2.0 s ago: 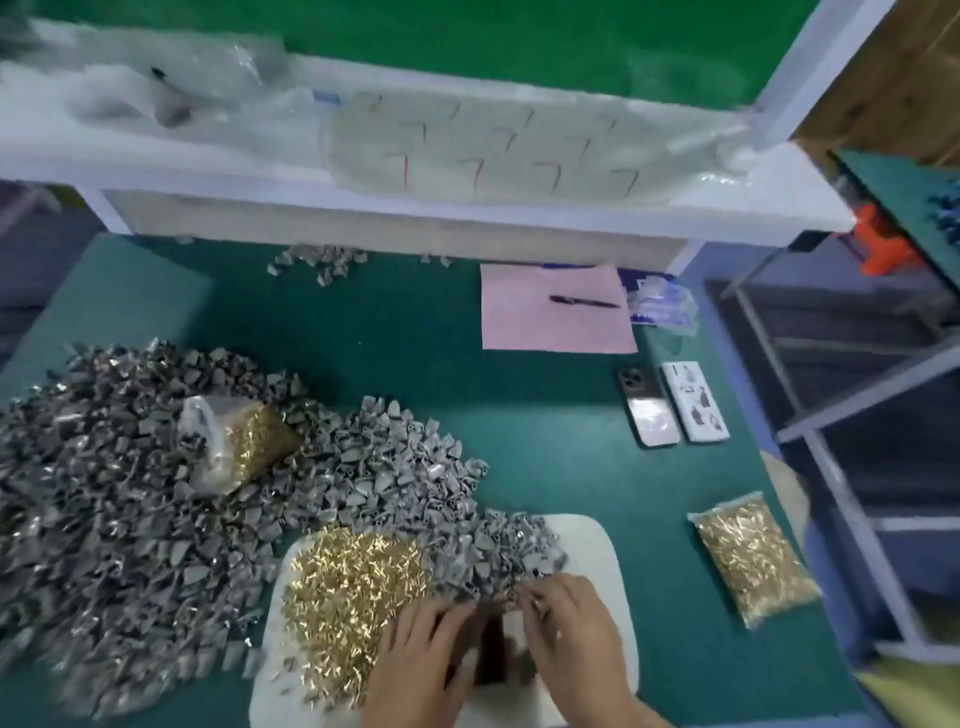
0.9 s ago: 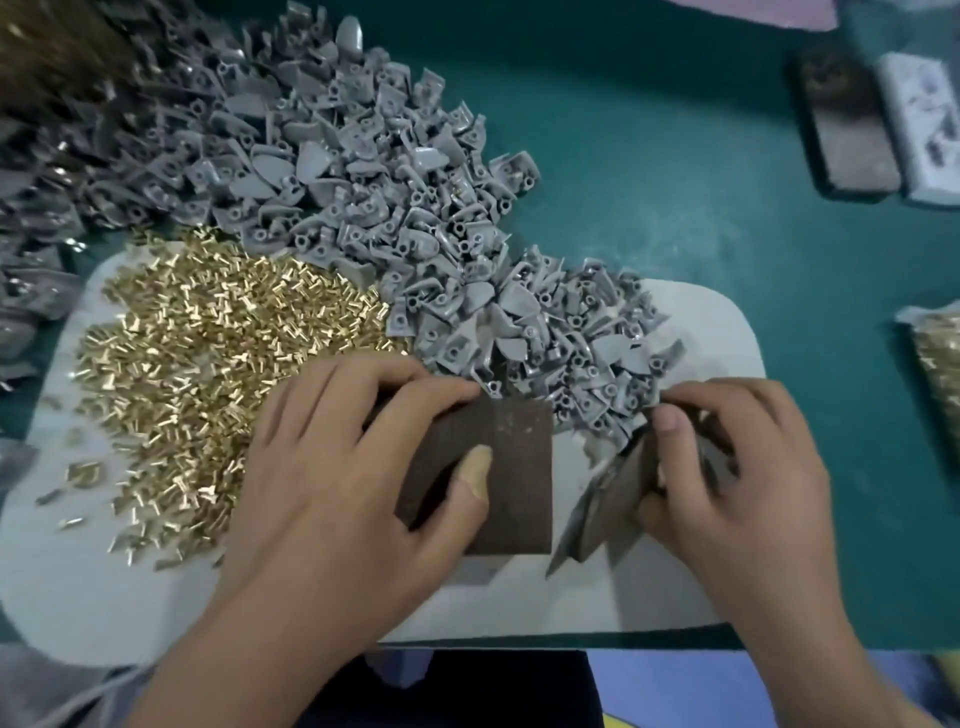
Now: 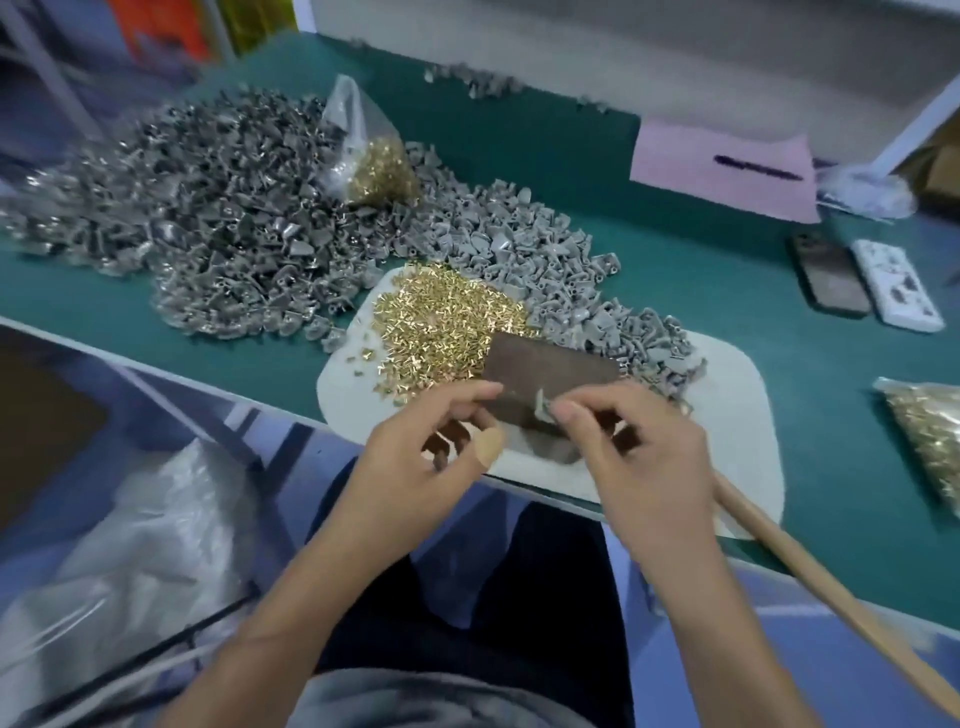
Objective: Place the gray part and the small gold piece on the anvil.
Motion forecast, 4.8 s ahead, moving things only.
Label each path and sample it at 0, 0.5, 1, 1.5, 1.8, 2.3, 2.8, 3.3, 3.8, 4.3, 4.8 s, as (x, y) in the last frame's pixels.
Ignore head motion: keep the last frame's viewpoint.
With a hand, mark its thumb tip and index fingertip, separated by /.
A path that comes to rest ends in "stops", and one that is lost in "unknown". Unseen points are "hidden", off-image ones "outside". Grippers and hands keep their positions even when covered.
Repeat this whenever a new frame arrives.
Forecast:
small gray plastic part: (543, 407) (404, 480) (313, 538) (350, 608) (348, 578) (308, 428) (534, 334) (592, 327) (559, 362) (543, 375) (571, 372)
tiny gold rivet: hidden hidden hidden hidden hidden hidden (581, 344) (605, 334) (587, 354) (598, 366) (594, 366)
left hand: (495, 432)/(502, 390) (412, 492)/(418, 461) (315, 541)/(311, 539) (365, 620)/(347, 605) (361, 581)/(350, 583) (332, 422)/(330, 425) (536, 340)/(543, 327) (579, 332)/(599, 316) (553, 369)/(565, 348) (542, 387)/(558, 331) (566, 367)/(549, 373)
right hand: (561, 402)/(554, 406) (425, 469)/(412, 478) (412, 384)/(411, 388) (415, 392)/(415, 397) (362, 357)/(366, 357) (366, 356)/(372, 361) (588, 347)/(588, 340) (610, 341)/(607, 327) (592, 359)/(590, 348) (605, 373)/(601, 362) (602, 373)/(596, 364)

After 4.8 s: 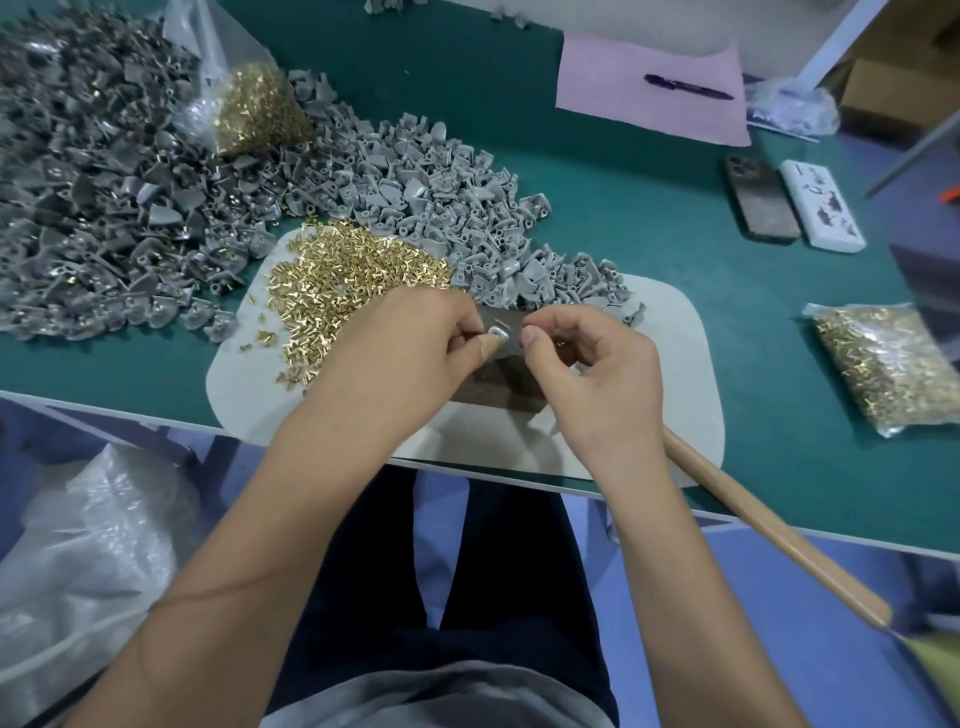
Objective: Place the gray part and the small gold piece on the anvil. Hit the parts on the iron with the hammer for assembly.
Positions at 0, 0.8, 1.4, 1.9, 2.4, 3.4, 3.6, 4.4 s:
small gray plastic part: (498, 338) (496, 330) (476, 350) (500, 344) (499, 348) hidden hidden (500, 348)
tiny gold rivet: (522, 329) (533, 322) hidden hidden (509, 335) (492, 339) (490, 339) (501, 344)
left hand: (492, 333)/(474, 341) (493, 330)/(492, 324) (462, 337)/(495, 320) (490, 344)/(489, 336) (488, 346)/(490, 334) (474, 354)/(452, 364) (478, 350)/(466, 365) (490, 342)/(492, 339)
right hand: (532, 335)/(524, 326) (541, 326)/(535, 321) (560, 312)/(562, 348) (546, 295)/(565, 345) (516, 333)/(509, 329) (507, 331)/(498, 333) (500, 326)/(500, 333) (611, 327)/(592, 315)

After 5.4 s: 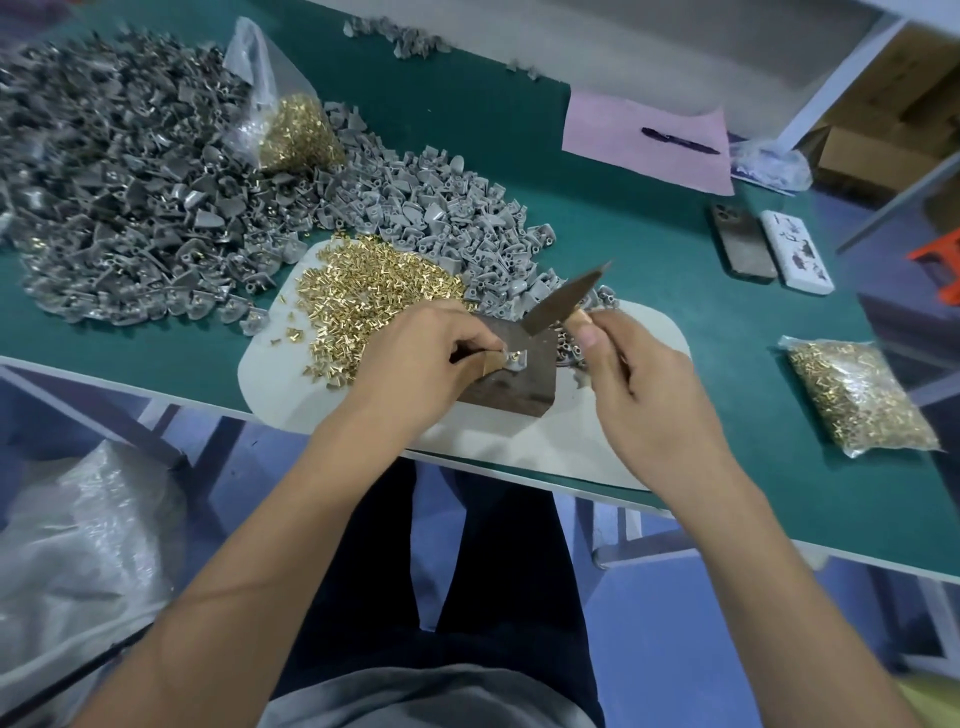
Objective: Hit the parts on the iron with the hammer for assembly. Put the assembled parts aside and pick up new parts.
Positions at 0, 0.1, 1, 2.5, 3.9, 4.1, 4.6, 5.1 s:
hammer with wooden handle: (687, 443) (679, 448) (692, 454) (761, 527) (640, 420) stops
small gray plastic part: (514, 360) (515, 361) (518, 360) (514, 359) (266, 305) (244, 301) hidden hidden
left hand: (511, 354)/(503, 351) (511, 356)/(505, 350) (505, 353)/(500, 352) (500, 352)/(498, 350) (260, 319)/(258, 300) (230, 314)/(225, 303) (211, 309)/(208, 301) (216, 321)/(221, 293)
right hand: (592, 327)/(581, 342) (573, 344)/(568, 352) (606, 333)/(586, 356) (671, 424)/(669, 399) (286, 288)/(276, 286) (257, 292)/(247, 284) (255, 298)/(256, 297) (291, 307)/(285, 312)

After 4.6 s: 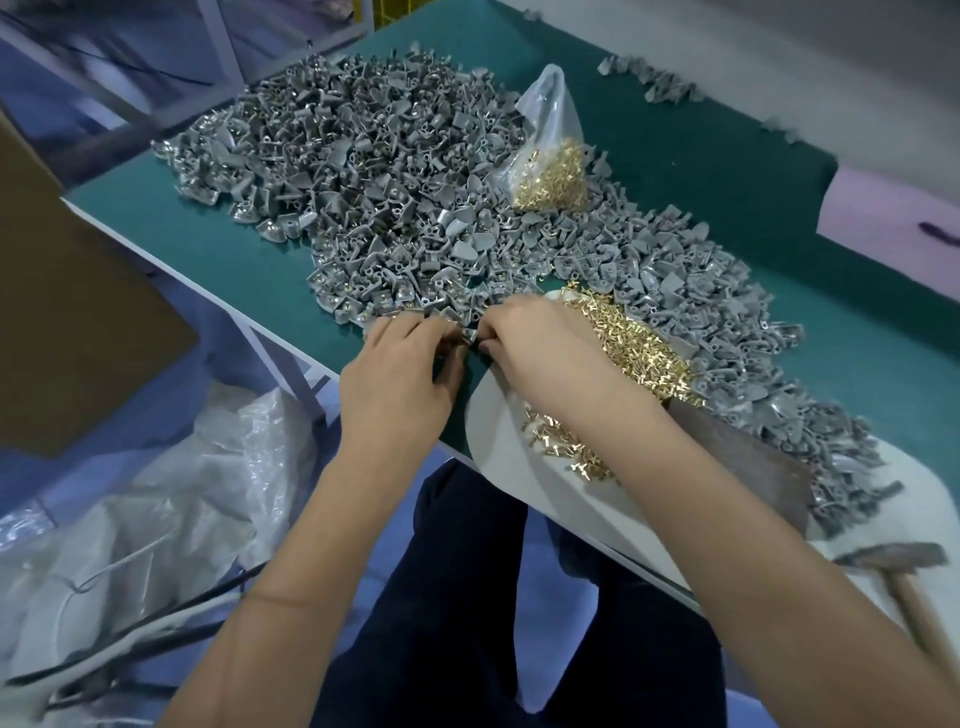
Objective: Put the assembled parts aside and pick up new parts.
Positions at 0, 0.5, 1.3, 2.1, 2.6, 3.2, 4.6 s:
small gray plastic part: hidden hidden hidden hidden (753, 355) (745, 387) (777, 480)
tiny gold rivet: hidden hidden (793, 398) (746, 409) (811, 442) (822, 493) (807, 484)
left hand: (457, 344)/(452, 333) (464, 360)/(474, 334) (689, 372)/(701, 362) (710, 343)/(706, 337) (736, 357)/(768, 338) (754, 378)/(752, 381) (767, 477)/(783, 470)
right hand: (489, 338)/(487, 335) (524, 359)/(515, 360) (800, 401)/(805, 415) (752, 411)/(758, 414) (803, 452)/(810, 443) (812, 499)/(831, 494) (827, 487)/(820, 482)

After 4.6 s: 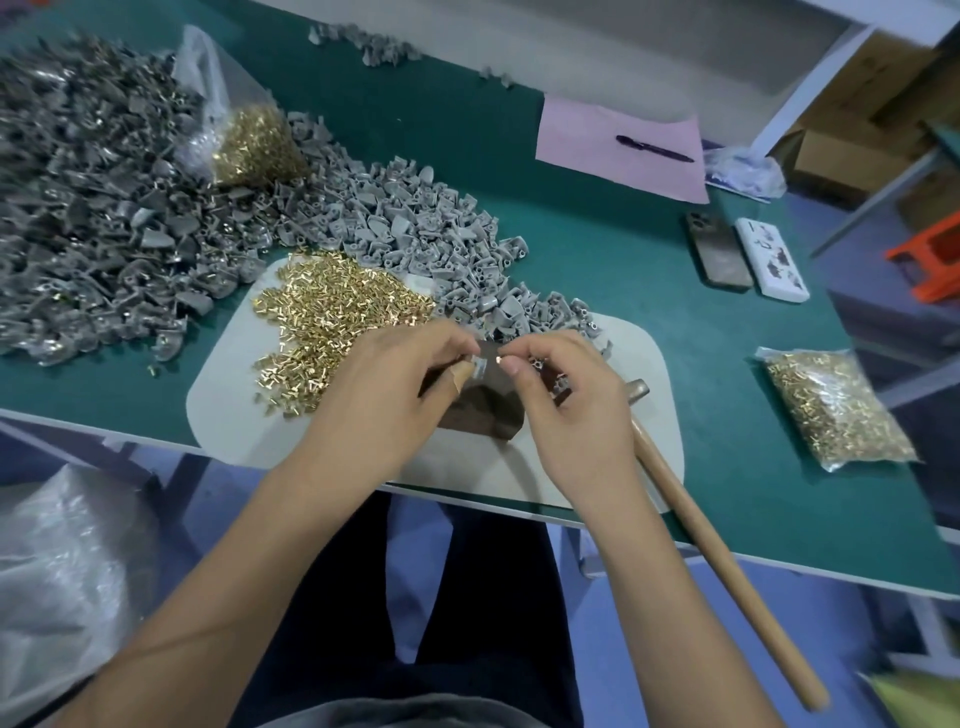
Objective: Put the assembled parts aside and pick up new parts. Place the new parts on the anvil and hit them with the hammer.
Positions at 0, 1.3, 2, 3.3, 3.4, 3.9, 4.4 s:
hammer with wooden handle: (713, 543) (713, 543) (713, 538) (680, 476) (679, 471) (681, 465) (691, 477)
small gray plastic part: (477, 366) (451, 369) (513, 389) (495, 385) stops
tiny gold rivet: (498, 360) (458, 366) (515, 386) (497, 382) stops
left hand: (469, 366)/(479, 355) (448, 373)/(453, 358) (498, 384)/(499, 370) (487, 369)/(484, 362) stops
right hand: (513, 357)/(505, 356) (469, 358)/(467, 371) (657, 395)/(658, 415) (549, 371)/(541, 350) (568, 363)/(561, 340) (578, 343)/(562, 320) (567, 367)/(554, 349)

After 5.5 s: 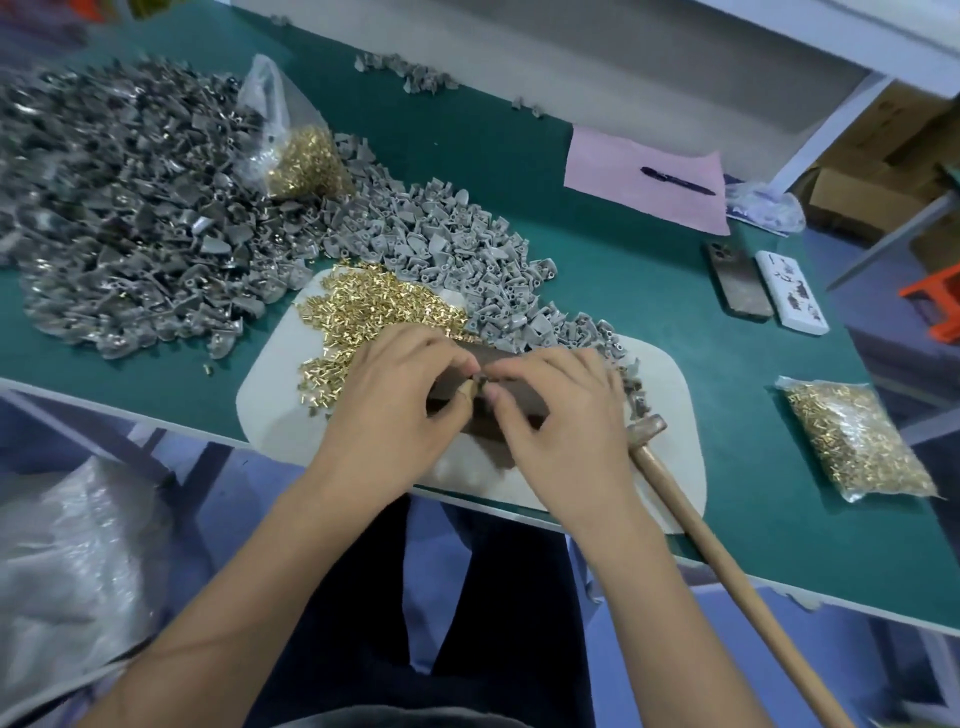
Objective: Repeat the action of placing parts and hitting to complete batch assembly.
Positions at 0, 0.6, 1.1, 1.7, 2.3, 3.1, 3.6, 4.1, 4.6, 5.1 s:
small gray plastic part: (480, 384) (270, 357) (249, 328) hidden hidden hidden hidden hidden hidden hidden
pile of gold rivets: (372, 330) (372, 330) (372, 330) (372, 330) (384, 358) (384, 358) (393, 365) (381, 346) stops
left hand: (465, 387)/(471, 375) (269, 377)/(262, 358) (236, 339)/(227, 338) (240, 309)/(217, 277) (320, 334)/(320, 306) (351, 306)/(360, 274) (368, 332)/(388, 319) (201, 372)/(223, 346) (188, 406)/(193, 373) (434, 357)/(438, 362)
right hand: (492, 388)/(492, 372) (279, 353)/(271, 353) (296, 318)/(301, 282) (332, 318)/(335, 337) (331, 294)/(326, 254) (380, 339)/(365, 311) (397, 350)/(381, 346) (264, 360)/(254, 354) (206, 332)/(220, 338) (530, 331)/(532, 343)

